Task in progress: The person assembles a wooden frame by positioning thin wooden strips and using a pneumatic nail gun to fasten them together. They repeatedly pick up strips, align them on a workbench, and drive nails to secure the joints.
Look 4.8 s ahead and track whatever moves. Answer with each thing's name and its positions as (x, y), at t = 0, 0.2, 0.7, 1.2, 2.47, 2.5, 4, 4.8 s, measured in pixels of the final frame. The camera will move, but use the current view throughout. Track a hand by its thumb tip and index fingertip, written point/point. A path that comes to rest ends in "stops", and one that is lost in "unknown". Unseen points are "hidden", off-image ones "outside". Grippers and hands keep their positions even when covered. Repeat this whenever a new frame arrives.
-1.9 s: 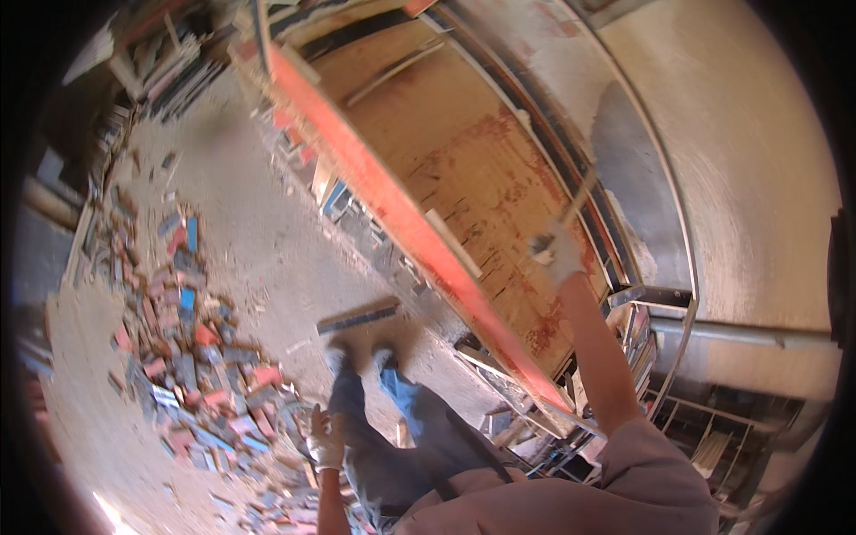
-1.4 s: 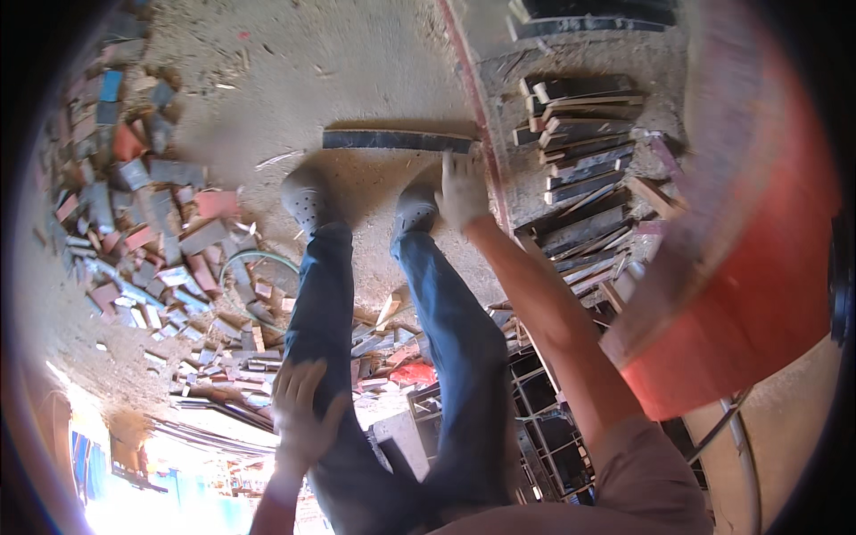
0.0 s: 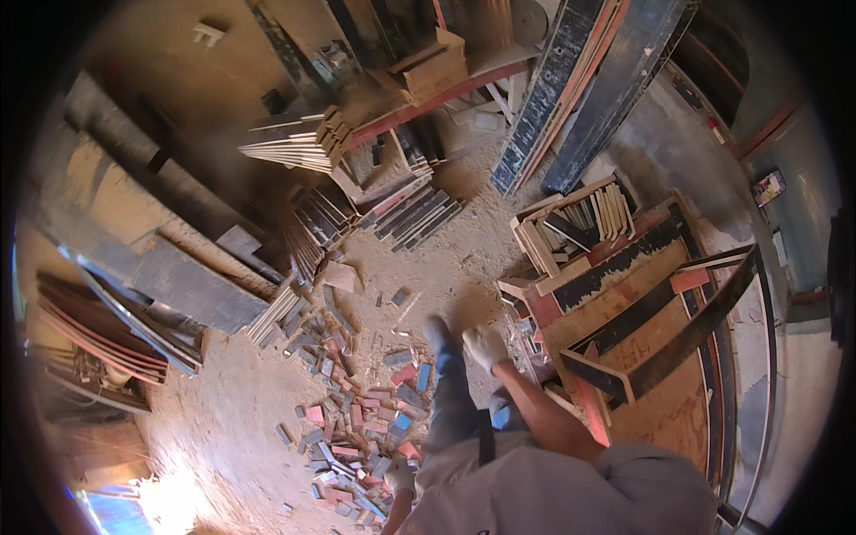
short black plywood strip: (473, 334) (484, 271) (451, 177) (433, 156) hidden hidden hidden hidden
black plywood strip: hidden hidden hidden (423, 167) (445, 182) (445, 188) (638, 488) hidden
left hand: (401, 459)/(406, 459) (390, 388)/(389, 392) (484, 241)/(482, 240) (469, 215)/(463, 208) (430, 210)/(441, 211) (427, 204)/(441, 205) (334, 356)/(332, 357) (308, 302)/(306, 297)
right hand: (468, 335)/(473, 341) (474, 274)/(480, 276) (443, 180)/(452, 182) (432, 165)/(438, 165) (453, 188)/(457, 191) (452, 196)/(459, 199) (654, 460)/(651, 456) (336, 236)/(350, 210)

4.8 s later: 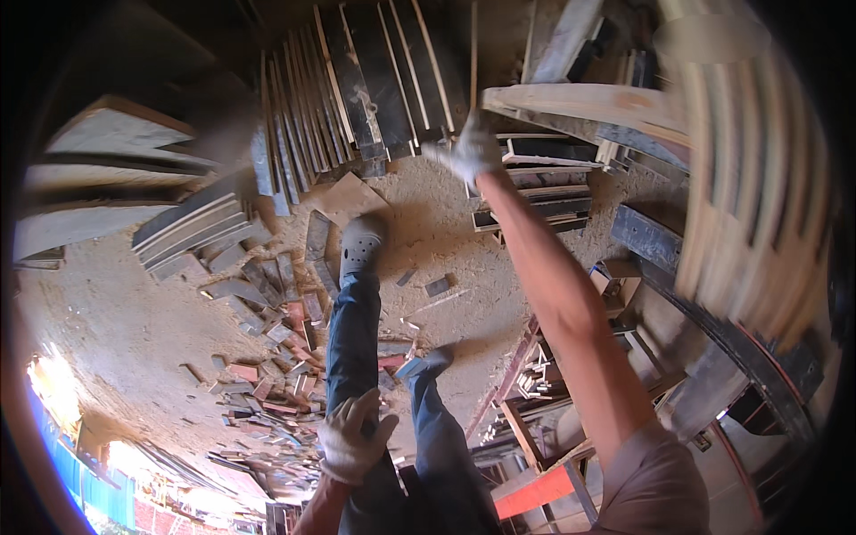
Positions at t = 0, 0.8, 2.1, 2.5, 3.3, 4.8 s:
black plywood strip: hidden hidden hidden hidden (534, 533) (533, 497)
bundle of black plywood strips: (425, 67) (416, 77) (450, 315) (533, 521) (543, 498) hidden
left hand: (390, 416)/(375, 393) (363, 407)/(350, 383) (380, 393)/(374, 359) (534, 525)/(529, 514) (542, 504)/(540, 498) (514, 487)/(518, 485)
right hand: (419, 156)/(477, 112) (398, 136)/(446, 89) (442, 426)/(440, 383) outside/(485, 527) (413, 532)/(409, 526) (437, 527)/(433, 525)

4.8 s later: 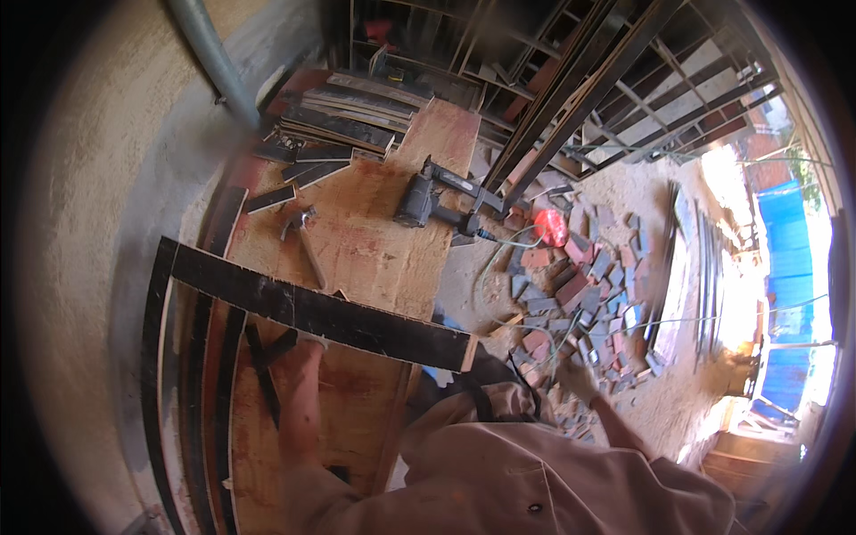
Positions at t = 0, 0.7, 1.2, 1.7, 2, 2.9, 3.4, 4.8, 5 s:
pneumatic nail gun: (435, 201) (436, 202) (459, 290) (550, 384) (536, 340) (403, 250) (372, 287) (346, 297) (340, 293)
black plywood strip: (281, 346) (356, 286) (379, 300) (351, 315) (300, 344) (339, 301) (333, 300) stops
left hand: (326, 308)/(313, 291) (310, 397)/(303, 382) (313, 342)/(300, 326) (276, 353)/(258, 342) (304, 333)/(290, 324) (355, 294)/(344, 280) (355, 310)/(345, 279) (352, 304)/(347, 267) (349, 302)/(345, 264)
right hand: (552, 370)/(553, 373) (434, 223)/(437, 202) (454, 315)/(454, 313) (531, 394)/(533, 396) (531, 356)/(537, 359) (455, 240)/(479, 247) (445, 269)/(448, 268) (427, 273)/(432, 262) (425, 274)/(430, 263)

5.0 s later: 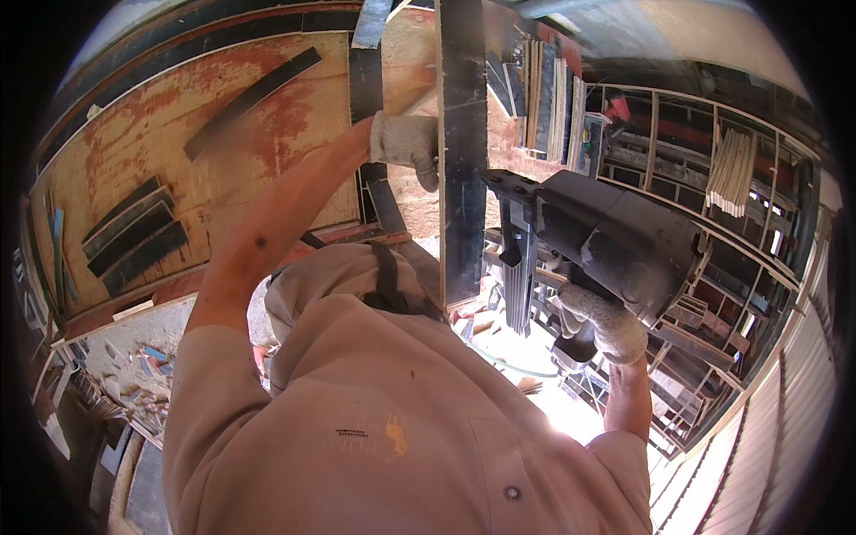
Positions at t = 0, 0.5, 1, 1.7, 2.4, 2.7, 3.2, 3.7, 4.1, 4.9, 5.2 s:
pneumatic nail gun: (593, 247) (593, 245) (586, 245) (575, 254) (560, 266) (576, 260) (587, 250) (633, 160) (623, 87) (611, 63) (619, 58)
black plywood strip: (250, 99) (250, 99) (250, 99) (293, 94) (401, 47) (412, 54) (427, 40) (403, 50) stops
black plywood strip: (433, 160) (434, 162) (407, 163) stops
left hand: (440, 182)/(468, 162) (443, 182)/(472, 161) (354, 149)/(361, 112) (271, 209)/(279, 192) (422, 62)/(422, 47) (422, 68)/(424, 57) (460, 43)/(460, 37) (434, 52)/(462, 46) (442, 47)/(471, 43) stops
right hand: (569, 285)/(572, 283) (571, 283)/(574, 278) (576, 278)/(577, 273) (567, 292)/(568, 284) (546, 297)/(543, 288) (552, 304)/(556, 288) (562, 299)/(574, 282) (608, 209)/(619, 217) (604, 134)/(600, 134) (591, 104)/(593, 115) (605, 103)/(591, 110)

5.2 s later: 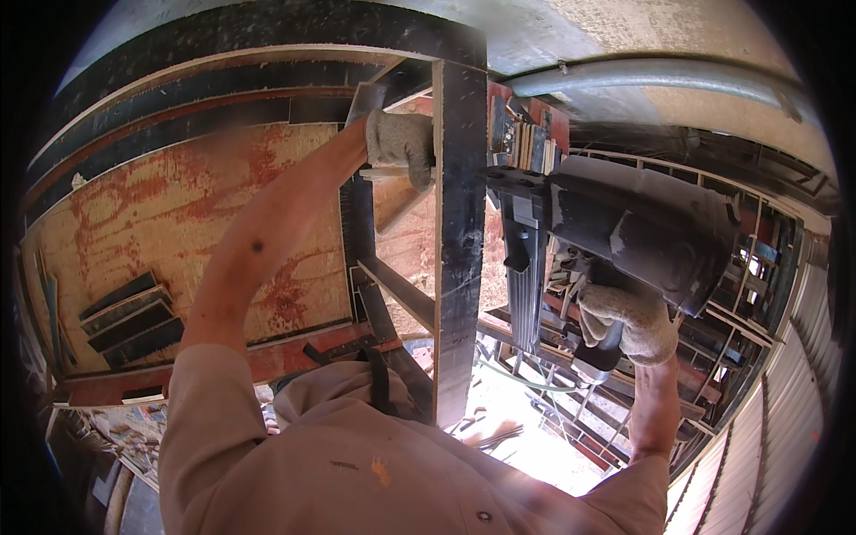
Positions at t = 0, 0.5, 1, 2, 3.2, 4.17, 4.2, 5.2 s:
pneumatic nail gun: (615, 241) (604, 241) (585, 246) (570, 280) (563, 273) (637, 167) (631, 139) outside
black plywood strip: (142, 344) (142, 344) (142, 344) (147, 347) (243, 109) (270, 100) stops
left hand: (438, 174)/(467, 161) (440, 180)/(469, 164) (358, 270)/(357, 222) (182, 329)/(182, 312) (256, 122)/(250, 59) (291, 81)/(285, 48) (290, 82)/(284, 48) (291, 88)/(285, 56)
right hand: (589, 297)/(575, 298) (575, 300)/(576, 294) (578, 259)/(599, 278) (575, 291)/(561, 276) (533, 311)/(536, 314) (586, 278)/(574, 250) (584, 257)/(569, 230) (429, 39)/(453, 52)

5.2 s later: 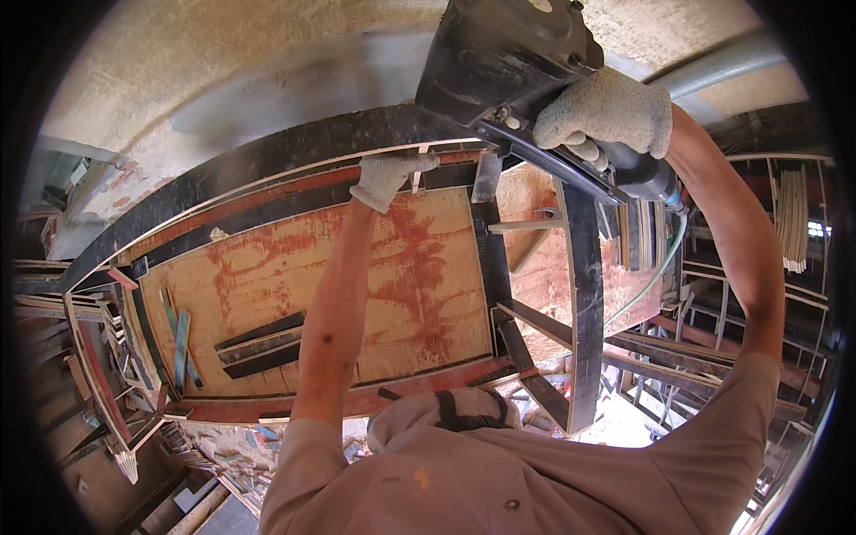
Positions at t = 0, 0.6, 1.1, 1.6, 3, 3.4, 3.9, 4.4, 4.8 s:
pneumatic nail gun: (528, 87) (524, 94) (526, 135) (542, 142) (398, 278) (343, 243) (360, 288) (367, 320) (369, 362)
black plywood strip: (265, 361) (265, 361) (260, 368) (239, 376) (196, 241) (194, 236) (223, 216) (212, 229) (240, 211)
left hand: (435, 160)/(423, 134) (432, 164)/(418, 137) (321, 345)/(307, 318) (292, 352)/(289, 323) (243, 226)/(226, 187) (247, 225)/(232, 184) (260, 192)/(255, 180) (230, 187)/(232, 176) (217, 186)/(219, 168)
right hand: (547, 131)/(563, 139) (558, 129)/(568, 138) (541, 164)/(536, 152) (525, 172)/(534, 161) (374, 326)/(387, 336) (319, 270)/(313, 270) (338, 309)/(339, 325) (343, 348)/(344, 351) (347, 382)/(362, 356)

